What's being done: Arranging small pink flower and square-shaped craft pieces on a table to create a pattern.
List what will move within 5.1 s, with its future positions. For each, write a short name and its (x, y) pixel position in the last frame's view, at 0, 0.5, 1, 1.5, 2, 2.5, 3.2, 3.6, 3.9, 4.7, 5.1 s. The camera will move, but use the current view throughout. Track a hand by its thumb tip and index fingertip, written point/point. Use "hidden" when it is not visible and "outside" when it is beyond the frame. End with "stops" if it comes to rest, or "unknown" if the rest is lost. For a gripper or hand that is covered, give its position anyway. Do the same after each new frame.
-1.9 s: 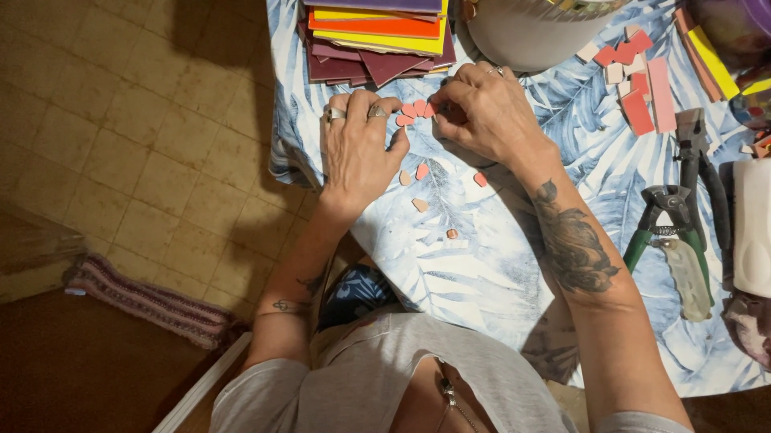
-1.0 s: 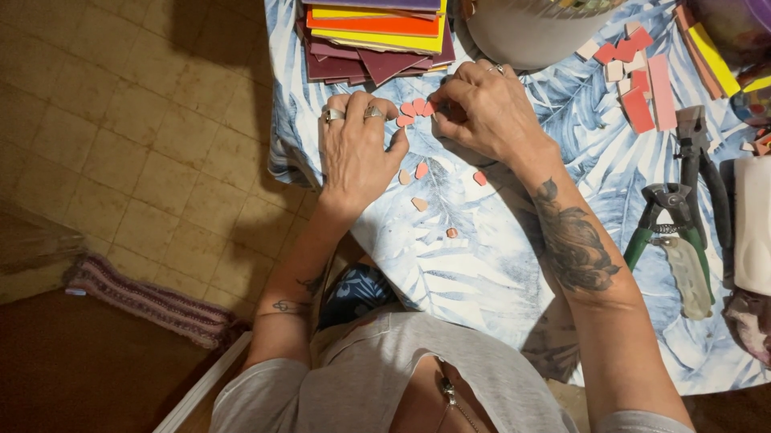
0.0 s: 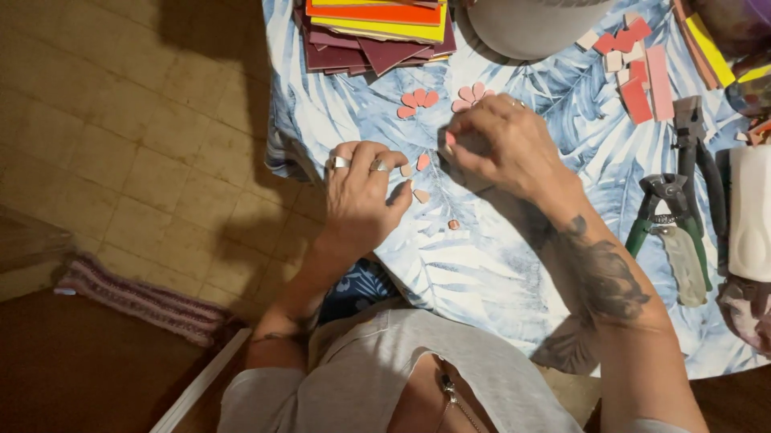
coral pink petal tile: (449, 140) (427, 118) (430, 110) stops
coral pink petal tile: (423, 161) (423, 161) (423, 161) (423, 161) (420, 138) (415, 136) (411, 124) stops
coral petal tile with beige back: (406, 170) (406, 170) (406, 170) (406, 170) (406, 170) (406, 170) (406, 170) (406, 170) (406, 170) (420, 153) (427, 144)
left hand: (405, 179)/(404, 164) (398, 180)/(396, 163) (394, 176)/(397, 160) (394, 179)/(396, 162) (395, 175)/(394, 160) (393, 178)/(392, 164) (391, 177)/(392, 163) (392, 177)/(392, 163) (391, 176)/(391, 164) (398, 162)/(398, 153) (398, 161)/(395, 152)
right hand: (450, 151)/(459, 134) (436, 125)/(443, 112) (435, 120)/(448, 111) (432, 142)/(438, 126) (419, 148)/(437, 136) (416, 139)/(431, 136) (406, 127)/(426, 130) (402, 129)/(424, 128) (411, 133)/(428, 130) (422, 158)/(429, 148) (429, 153)/(442, 143)

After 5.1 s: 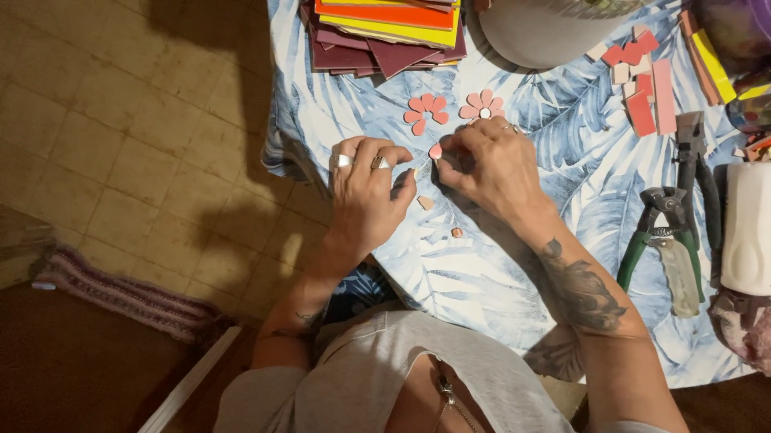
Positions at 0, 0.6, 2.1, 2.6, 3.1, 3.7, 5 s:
coral petal tile with beige back: (435, 152) (430, 134) stops
coral petal tile with beige back: (424, 202) (424, 202) (424, 202) (439, 184) (453, 166) (456, 151) (439, 128)
left hand: (408, 170)/(407, 161) (405, 170)/(406, 162) (404, 171)/(405, 167) (410, 166)/(410, 154) (420, 143)/(414, 120) (422, 144)/(421, 120) (422, 142)/(414, 118)
right hand: (437, 161)/(452, 151) (433, 143)/(444, 138) (450, 220)/(453, 199) (453, 187)/(458, 176) (457, 167)/(472, 162) (454, 159)/(474, 152) (440, 137)/(457, 132)

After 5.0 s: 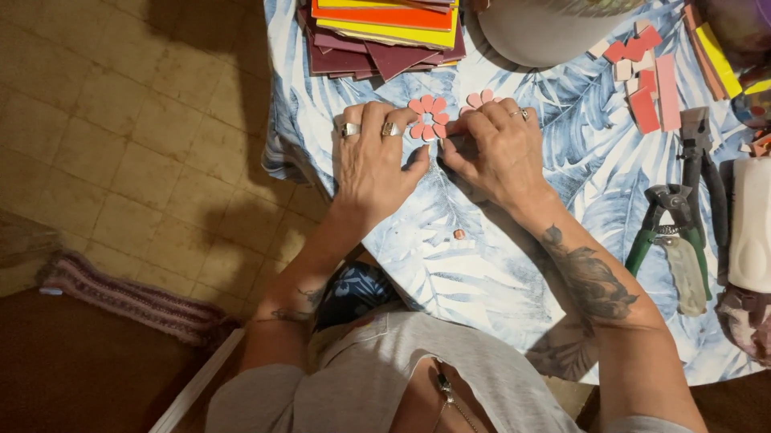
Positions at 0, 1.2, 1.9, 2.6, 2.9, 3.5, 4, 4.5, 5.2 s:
left hand: (422, 145)/(414, 121) (398, 140)/(397, 118) (399, 139)/(398, 129) (397, 139)/(397, 113) (395, 142)/(399, 107) (392, 141)/(395, 106) (391, 141)/(395, 122) (391, 142)/(395, 118) (405, 149)/(410, 104)
right hand: (441, 139)/(458, 133) (451, 132)/(459, 124) (451, 126)/(453, 119) (434, 131)/(433, 125) (431, 132)/(430, 125) (439, 125)/(436, 117) (441, 127)/(436, 120) (440, 121)/(434, 117) (450, 118)/(430, 112)

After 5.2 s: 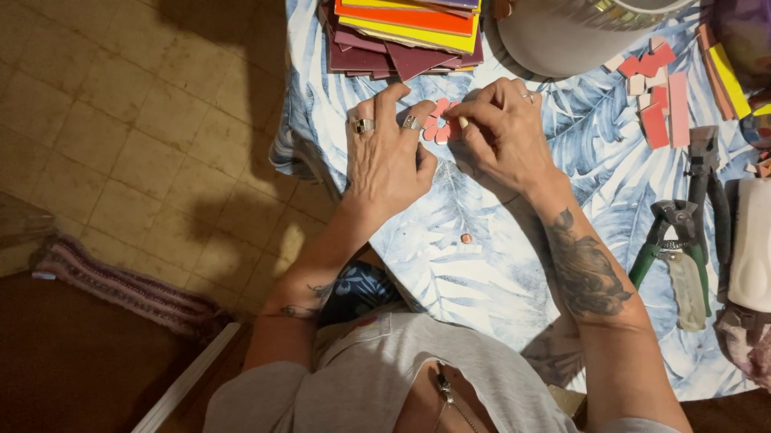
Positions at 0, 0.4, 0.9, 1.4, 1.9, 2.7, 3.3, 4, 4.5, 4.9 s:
small round white tile with brown back: (466, 238) (466, 238) (466, 238) (466, 238) (470, 212) (476, 170) (456, 127) (440, 119) stops
left hand: (420, 150)/(428, 106) (421, 149)/(428, 105) (422, 149)/(423, 100) (407, 139)/(415, 103) (404, 133)/(412, 102) (400, 129)/(406, 106) (397, 129)/(400, 101) stops
right hand: (468, 122)/(447, 114) (459, 127)/(446, 121) (481, 108)/(469, 102) (506, 171)/(484, 154) (477, 223)/(486, 216) (479, 181)/(491, 166) (459, 132)/(463, 122) (442, 120)/(444, 112) stops

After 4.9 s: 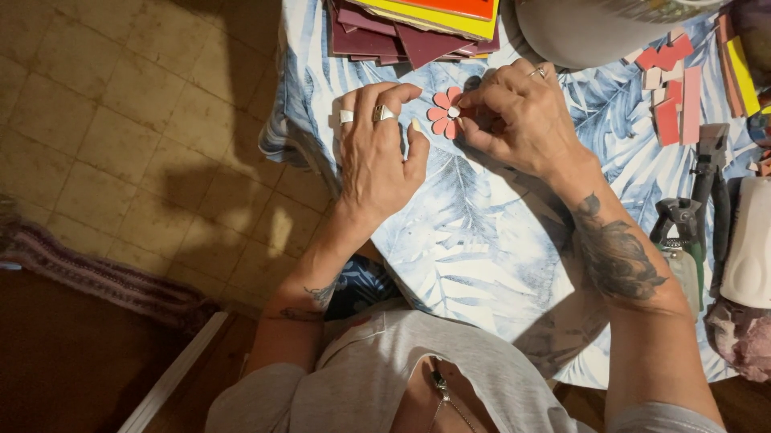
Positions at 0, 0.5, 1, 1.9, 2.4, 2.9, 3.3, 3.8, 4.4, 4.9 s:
left hand: (412, 126)/(416, 98) (409, 129)/(414, 112) (409, 131)/(414, 114) (416, 137)/(426, 137) (414, 133)/(427, 139) (415, 134)/(429, 137) (409, 131)/(428, 113) (416, 131)/(426, 114) stops
right hand: (460, 118)/(462, 105) (463, 116)/(466, 106) (465, 117)/(463, 108) (466, 122)/(462, 113) (472, 150)/(471, 144) (463, 151)/(463, 147) (491, 133)/(491, 125) (489, 127)/(490, 123) stops

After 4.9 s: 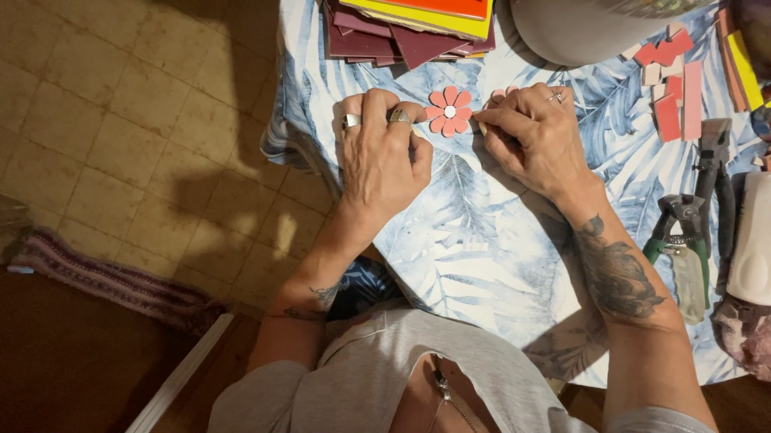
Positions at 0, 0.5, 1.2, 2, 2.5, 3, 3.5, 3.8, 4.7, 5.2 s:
green-handled tile nippers: (678, 235) (678, 235) (678, 235) (678, 235) (678, 235) (678, 235) (678, 235) (690, 243) (719, 318) (704, 299)
left hand: (409, 134)/(420, 121) (410, 134)/(424, 121) (507, 256)/(475, 247) (508, 183)/(512, 151) (517, 183)/(510, 146) (514, 182)/(516, 145) (569, 270)/(533, 270) (590, 290)/(575, 280) (668, 129)/(683, 115) (734, 89)/(715, 96)
right hand: (483, 123)/(484, 121) (495, 132)/(495, 123) (542, 287)/(543, 282) (529, 180)/(526, 157) (531, 179)/(525, 157) (536, 188)/(534, 163) (657, 268)/(692, 289) (677, 280)/(680, 296) outside (756, 377)/(756, 374)

